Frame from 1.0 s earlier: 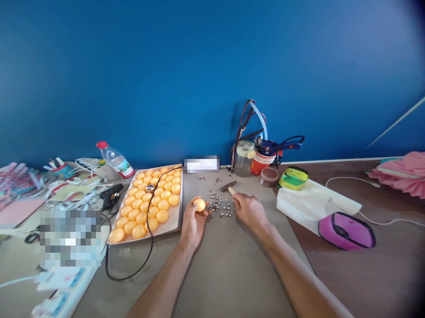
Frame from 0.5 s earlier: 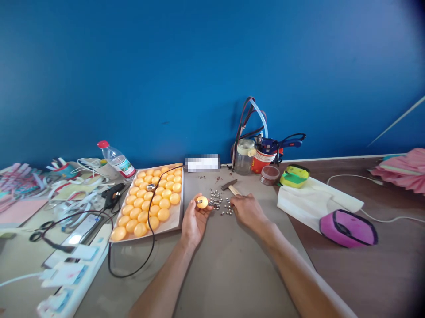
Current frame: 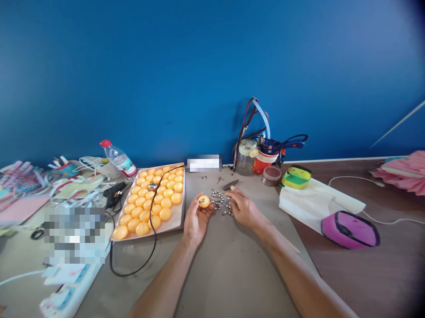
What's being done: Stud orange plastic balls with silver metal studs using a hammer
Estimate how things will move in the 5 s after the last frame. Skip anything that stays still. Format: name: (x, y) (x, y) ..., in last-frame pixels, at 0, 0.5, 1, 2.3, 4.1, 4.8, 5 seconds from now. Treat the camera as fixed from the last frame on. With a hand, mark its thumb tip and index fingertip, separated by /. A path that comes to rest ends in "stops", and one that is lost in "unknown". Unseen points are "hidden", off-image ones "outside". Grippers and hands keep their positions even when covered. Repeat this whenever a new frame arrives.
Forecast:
left hand: (199, 199)/(202, 192) (200, 201)/(201, 194) (203, 202)/(204, 195) (208, 205)/(208, 196) (212, 209)/(210, 198) (205, 201)/(204, 195) (203, 201)/(206, 196)
right hand: (233, 202)/(226, 196) (232, 203)/(230, 204) (234, 200)/(232, 202) (221, 204)/(221, 204) (218, 207)/(218, 209) (231, 206)/(226, 206) (233, 205)/(226, 205)

